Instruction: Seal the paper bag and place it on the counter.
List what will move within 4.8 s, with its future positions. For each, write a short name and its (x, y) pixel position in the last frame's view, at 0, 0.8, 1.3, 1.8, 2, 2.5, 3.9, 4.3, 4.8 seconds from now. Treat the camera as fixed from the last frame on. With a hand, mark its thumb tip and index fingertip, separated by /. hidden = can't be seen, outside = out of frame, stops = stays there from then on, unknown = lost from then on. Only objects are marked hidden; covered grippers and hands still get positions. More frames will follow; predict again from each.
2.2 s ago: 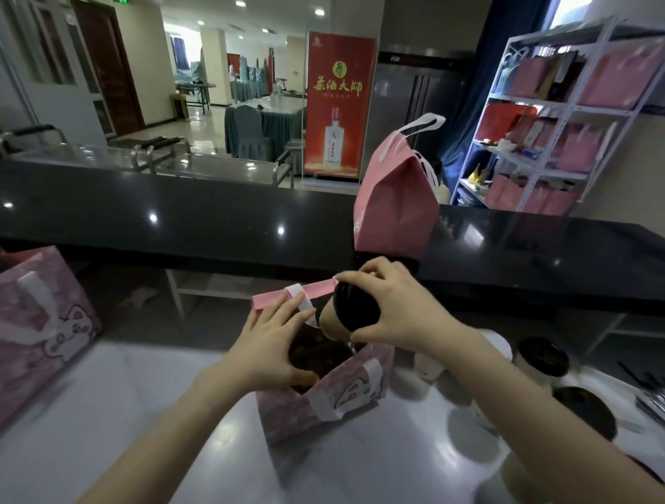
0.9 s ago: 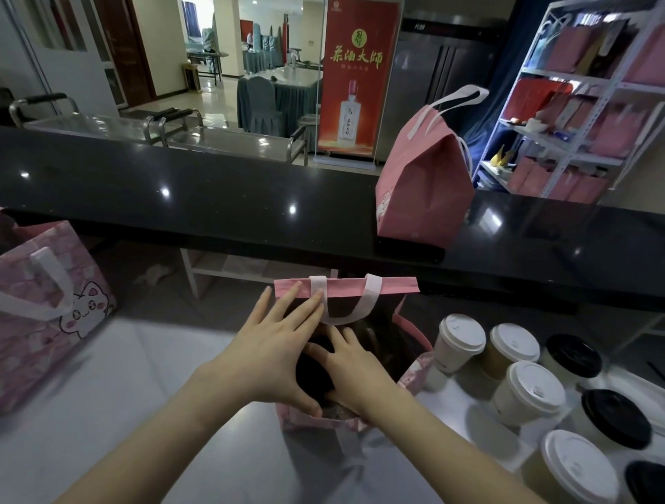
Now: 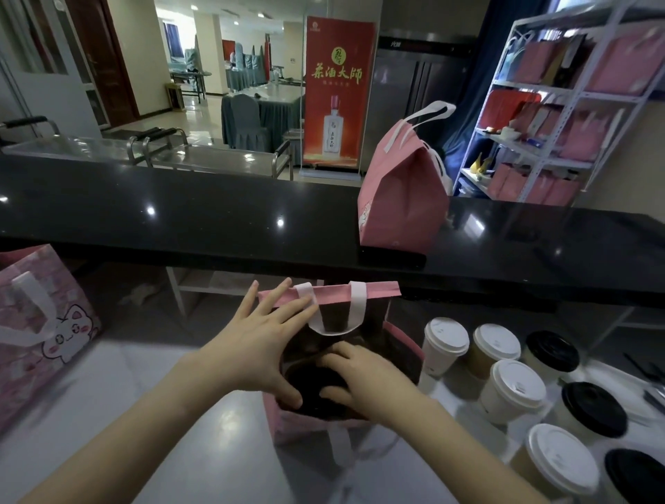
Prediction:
pink cat-print bag with white handles: (343, 364) (315, 372) (325, 373) (325, 368) (324, 368) (331, 369) (326, 365) (320, 361) (318, 367)
paper cup with black lid: (317, 387) (330, 358) hidden hidden hidden hidden hidden hidden hidden
white paper cup with white lid: (443, 345) (442, 343) (440, 329) (378, 323) (379, 339) (353, 358) (362, 345) hidden hidden
left hand: (305, 397)/(322, 299) (366, 374)/(337, 294) (375, 388)/(342, 296) (374, 384)/(338, 297) (355, 387)/(335, 301) (345, 413)/(327, 310) (349, 363)/(331, 318) (339, 359)/(340, 347) (498, 376)/(506, 376)
right hand: (320, 386)/(314, 357) (434, 350)/(436, 314) (439, 347)/(432, 306) (379, 346)/(356, 292) (383, 362)/(351, 317) (362, 374)/(329, 334) (381, 367)/(375, 342) (408, 331)/(395, 310) (559, 390)/(554, 364)

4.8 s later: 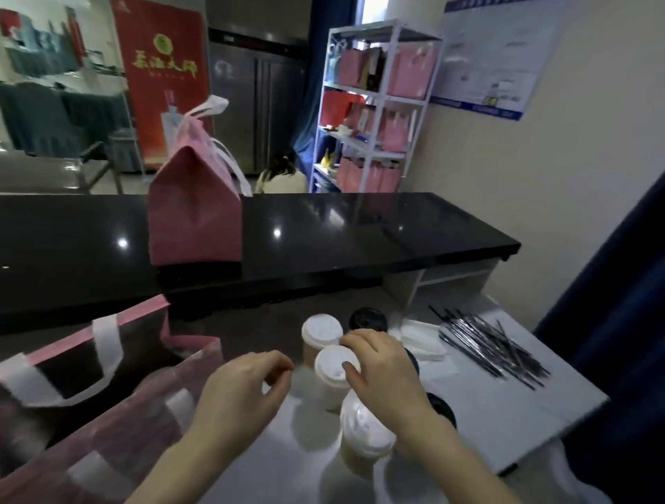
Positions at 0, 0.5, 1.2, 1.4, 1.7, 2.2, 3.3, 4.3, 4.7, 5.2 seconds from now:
pink cat-print bag with white handles: (109, 416) (109, 416) (109, 416) (109, 416) (109, 416) (109, 416) (130, 423) hidden hidden hidden
white tissue: (424, 339) (424, 339) (418, 331) (430, 311) (431, 297) (294, 291) hidden hidden hidden hidden
wrapped black straw: hidden hidden hidden hidden hidden hidden hidden (484, 346) (482, 353) (493, 335)
left hand: (286, 379)/(291, 378) (412, 328)/(413, 324) (415, 328)/(412, 306) (425, 319)/(421, 303) (420, 289)/(424, 287) (256, 295)/(260, 282) (72, 391)/(8, 342) (474, 337)/(475, 329) (470, 350)/(468, 348) (478, 332)/(475, 327)
right hand: (348, 370)/(342, 346) (452, 338)/(449, 326) (428, 326)/(422, 325) (446, 310)/(441, 306) (442, 294)/(436, 286) (307, 282)/(301, 278) (145, 361)/(114, 345) (491, 358)/(497, 345) (481, 368)/(486, 362) (509, 348)/(508, 347)

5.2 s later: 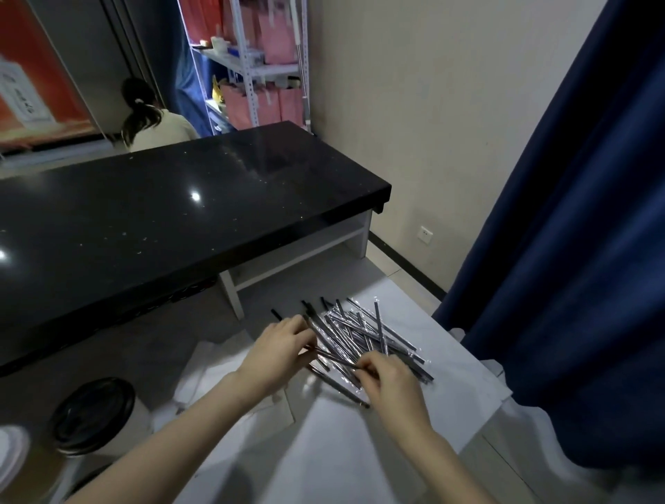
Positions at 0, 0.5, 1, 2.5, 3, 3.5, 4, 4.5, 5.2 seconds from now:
wrapped black straw: (335, 358) (83, 400) hidden hidden hidden hidden hidden hidden hidden
left hand: (316, 354)/(314, 346) (60, 407)/(63, 397) unknown
right hand: (359, 373)/(358, 371) (121, 398)/(97, 389) unknown

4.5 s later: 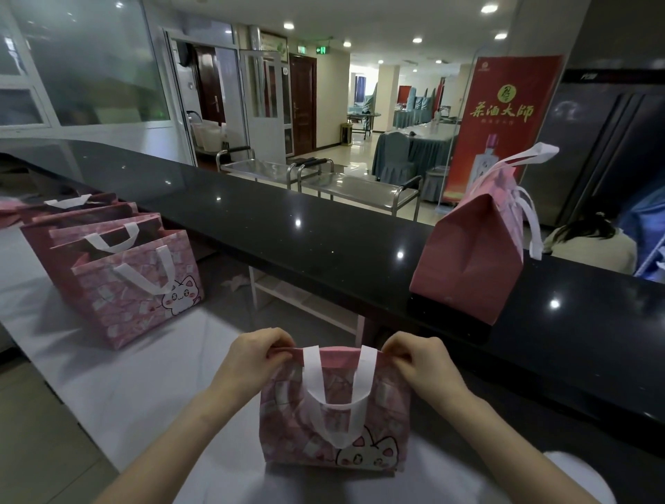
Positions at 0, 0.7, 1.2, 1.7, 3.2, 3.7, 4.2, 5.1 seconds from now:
pink cat-print bag with white handles: (335, 408) (337, 419) (338, 420) (338, 412) (312, 409) (298, 316) (363, 244) (392, 224)
left hand: (287, 355)/(293, 348) (333, 363)/(333, 356) (338, 357)/(334, 357) (277, 369)/(272, 366) outside/(245, 413) (195, 398)/(176, 308) (302, 278)/(291, 212) (315, 249)/(315, 203)
right hand: (393, 359)/(381, 353) (356, 362)/(352, 358) (340, 359)/(340, 358) (398, 362)/(393, 360) outside/(302, 446) (224, 401)/(232, 345) (332, 290)/(337, 227) (345, 246)/(367, 211)

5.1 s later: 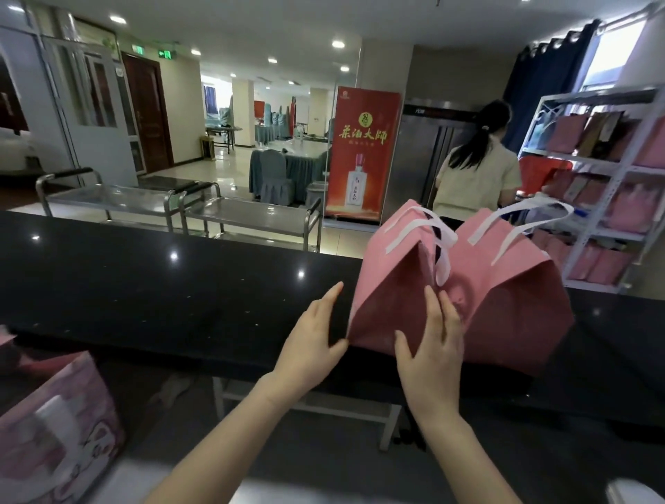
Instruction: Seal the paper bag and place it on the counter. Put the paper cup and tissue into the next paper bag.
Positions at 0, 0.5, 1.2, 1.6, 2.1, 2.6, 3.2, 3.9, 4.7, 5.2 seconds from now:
pink cat-print bag with white handles: (54, 426) outside (69, 472) outside outside (463, 502) outside outside outside outside
left hand: (348, 340)/(339, 281) outside outside outside outside outside outside outside outside/(528, 478) outside
right hand: (400, 334)/(430, 290) (33, 417)/(12, 377) (111, 450)/(110, 450) outside outside outside outside outside outside/(554, 503) outside

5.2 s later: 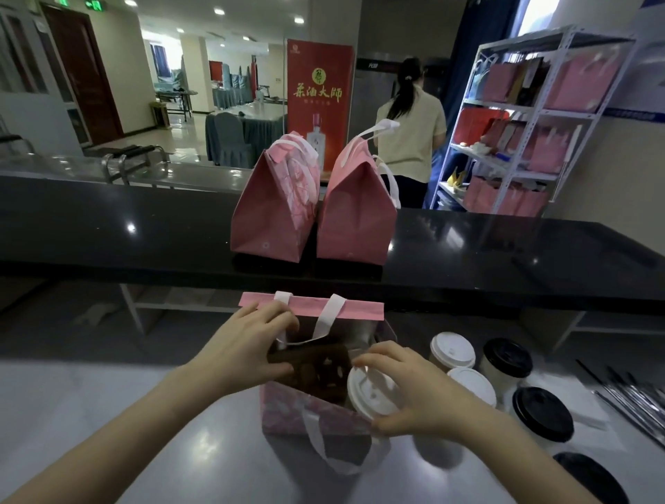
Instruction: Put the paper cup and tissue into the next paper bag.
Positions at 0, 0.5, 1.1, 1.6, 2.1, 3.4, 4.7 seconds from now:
pink cat-print bag with white handles: (320, 374) (324, 385) (327, 384) (323, 369) (326, 367) (353, 388) (342, 391)
brown paper cup with white lid: (374, 393) (338, 392) (292, 374) (288, 387) (294, 393) (348, 448) hidden
paper cup with black lid: (590, 479) (590, 479) (590, 479) (590, 479) (590, 479) (570, 491) (376, 349)
left hand: (296, 369)/(300, 333) (299, 436)/(311, 327) (290, 428)/(293, 311) (290, 414)/(299, 302) (297, 398)/(300, 296) (397, 428)/(390, 346) (345, 396)/(338, 345)
right hand: (372, 423)/(350, 357) (337, 417)/(319, 349) (292, 395)/(280, 340) (288, 401)/(268, 358) (296, 394)/(277, 359) (544, 494)/(544, 437) (374, 372)/(357, 311)

